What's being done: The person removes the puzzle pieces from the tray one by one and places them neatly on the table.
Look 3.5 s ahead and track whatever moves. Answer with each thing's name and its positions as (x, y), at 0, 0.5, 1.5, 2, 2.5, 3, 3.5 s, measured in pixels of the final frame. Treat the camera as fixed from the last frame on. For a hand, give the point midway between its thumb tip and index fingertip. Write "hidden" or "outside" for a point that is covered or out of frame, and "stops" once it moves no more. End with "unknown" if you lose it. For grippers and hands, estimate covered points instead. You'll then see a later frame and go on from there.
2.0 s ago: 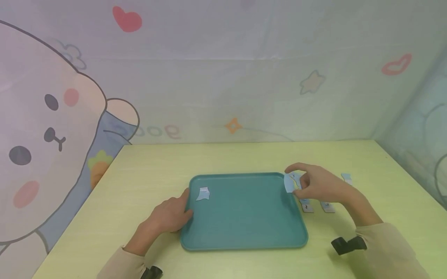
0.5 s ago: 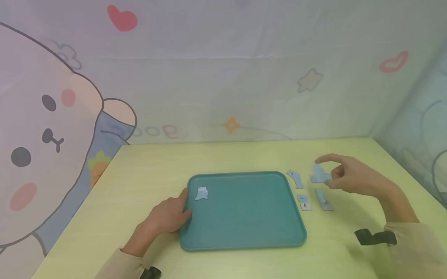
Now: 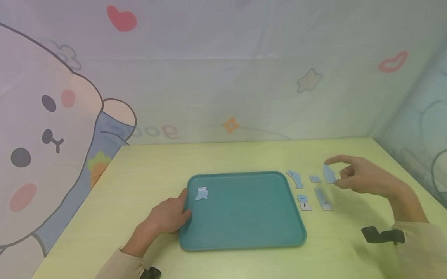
elongated light blue puzzle piece: (329, 174) (335, 180) (339, 195) (338, 197) (339, 200) (338, 196) (338, 196)
right hand: (322, 173) (327, 178) (331, 190) (332, 192) (331, 193) (326, 177) unknown

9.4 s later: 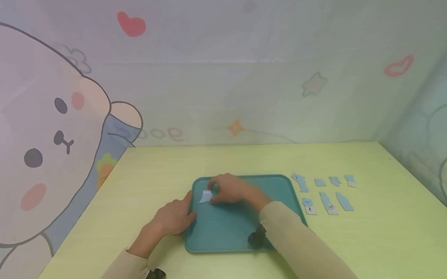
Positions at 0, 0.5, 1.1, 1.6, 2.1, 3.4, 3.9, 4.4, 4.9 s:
flared blue puzzle piece with white edge: (206, 197) (208, 193) (215, 186) (224, 185) (234, 184) (259, 184) (265, 182) (276, 174) (286, 171)
right hand: (210, 192) (211, 188) (217, 185) (226, 184) (236, 184) (259, 184) (266, 182) (275, 174) (285, 172)

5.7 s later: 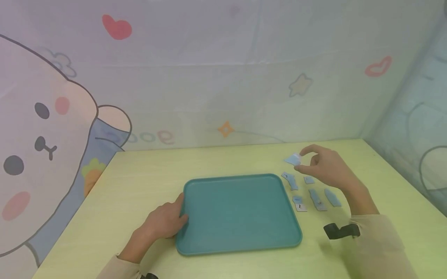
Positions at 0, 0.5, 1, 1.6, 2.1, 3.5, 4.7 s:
flared blue puzzle piece with white edge: (293, 160) (304, 157) (314, 161) (326, 165) (333, 170) (342, 189) hidden
right hand: (291, 160) (301, 158) (310, 161) (321, 164) (326, 169) (335, 187) unknown

